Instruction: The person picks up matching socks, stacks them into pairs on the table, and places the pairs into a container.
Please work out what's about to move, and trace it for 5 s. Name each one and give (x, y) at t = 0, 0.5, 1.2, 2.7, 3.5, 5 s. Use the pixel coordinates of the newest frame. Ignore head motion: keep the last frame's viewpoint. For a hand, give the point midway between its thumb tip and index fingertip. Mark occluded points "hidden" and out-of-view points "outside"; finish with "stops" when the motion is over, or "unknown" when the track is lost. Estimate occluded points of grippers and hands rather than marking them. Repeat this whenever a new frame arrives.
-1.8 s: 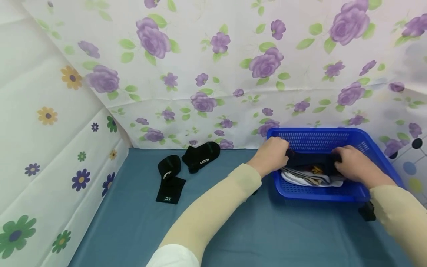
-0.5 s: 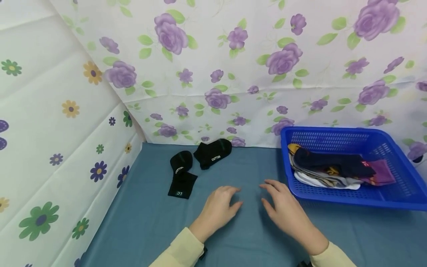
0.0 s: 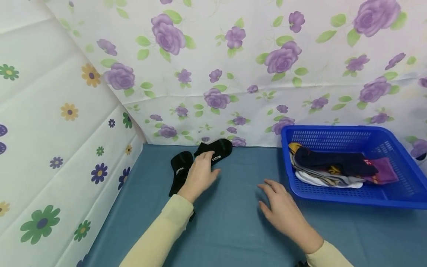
black ankle sock: (216, 150) (217, 151) (233, 175) (249, 184) (228, 178) (231, 200)
left hand: (215, 160) (213, 156) (225, 172) (250, 167) (206, 163) (211, 191)
right hand: (255, 193) (253, 195) (249, 200) (246, 187) (254, 188) (252, 198)

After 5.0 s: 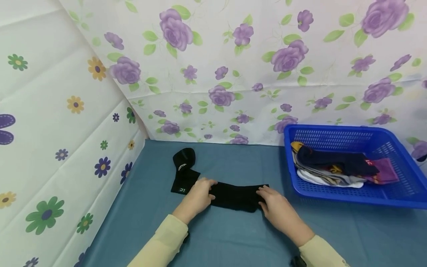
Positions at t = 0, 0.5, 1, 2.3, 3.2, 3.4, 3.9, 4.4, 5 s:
black ankle sock: (235, 197) (238, 194) (239, 195) (253, 200) stops
black ankle sock: (184, 171) (184, 171) (184, 171) (193, 166) (201, 173) (216, 165) (256, 175) (260, 173) (272, 177)
left hand: (214, 188) (215, 186) (215, 186) (193, 163) (193, 168) (205, 159) (237, 164) (247, 172) (244, 174)
right hand: (254, 196) (259, 192) (259, 194) (253, 189) (254, 190) (252, 189) (239, 182) (258, 169) (268, 162)

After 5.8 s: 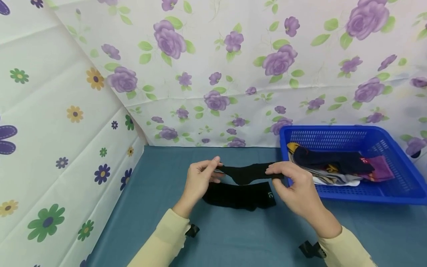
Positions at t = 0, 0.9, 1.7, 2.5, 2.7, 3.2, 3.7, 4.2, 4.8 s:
black ankle sock: (245, 174) (239, 177) (238, 176) (234, 184) (234, 190) (238, 192) stops
left hand: (219, 164) (219, 168) (212, 168) (206, 175) (207, 180) (211, 186) (211, 185) (214, 182) (212, 186)
right hand: (267, 175) (261, 177) (267, 173) (259, 178) (258, 184) (263, 184) (260, 185) (254, 188) (256, 190)

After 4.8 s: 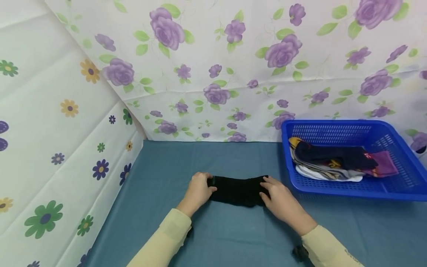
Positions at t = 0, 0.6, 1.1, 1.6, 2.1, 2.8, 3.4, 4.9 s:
black ankle sock: (238, 191) (238, 192) (236, 195) (235, 198) (232, 183) (250, 164) (289, 148) (335, 153)
left hand: (213, 181) (209, 181) (206, 188) (203, 187) (201, 178) (205, 154) (241, 145) (301, 146)
right hand: (256, 186) (263, 184) (261, 186) (259, 190) (253, 175) (279, 155) (320, 138) (355, 147)

